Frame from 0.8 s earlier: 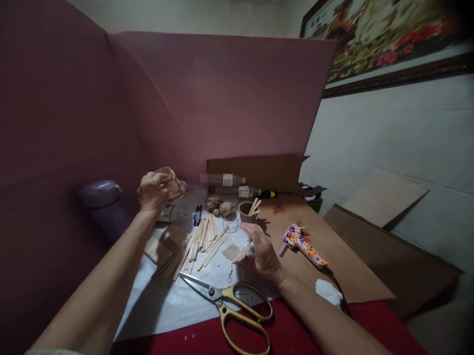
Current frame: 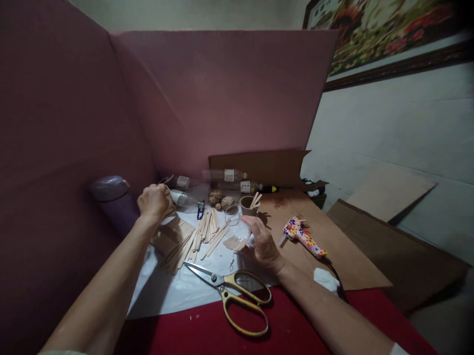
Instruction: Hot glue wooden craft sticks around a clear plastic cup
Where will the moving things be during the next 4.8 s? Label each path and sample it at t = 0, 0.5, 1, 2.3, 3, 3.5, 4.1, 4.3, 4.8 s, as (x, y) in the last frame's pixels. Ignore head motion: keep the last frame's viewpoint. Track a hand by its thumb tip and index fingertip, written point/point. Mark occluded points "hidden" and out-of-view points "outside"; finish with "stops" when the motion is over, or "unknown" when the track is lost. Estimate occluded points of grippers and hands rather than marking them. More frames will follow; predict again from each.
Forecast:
small woven basket: (162, 200) (160, 204) (160, 203) (155, 208) stops
clear plastic cup with craft sticks glued on: (238, 238) (239, 237) (241, 231) (244, 228) (241, 232) stops
left hand: (166, 194)/(168, 191) (165, 194)/(165, 195) (163, 195)/(162, 196) (214, 232)/(211, 224) (216, 232)/(215, 217) (215, 235)/(218, 215) (216, 235)/(215, 212) stops
right hand: (238, 247)/(240, 218) (236, 247)/(240, 219) (238, 240)/(241, 216) (236, 237)/(244, 215) (233, 242)/(239, 222) (230, 244)/(238, 231) stops

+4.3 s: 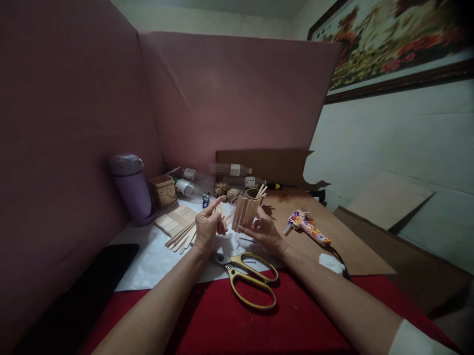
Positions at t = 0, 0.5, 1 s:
left hand: (222, 216)/(219, 198) (221, 217)/(220, 199) (211, 212)/(209, 194)

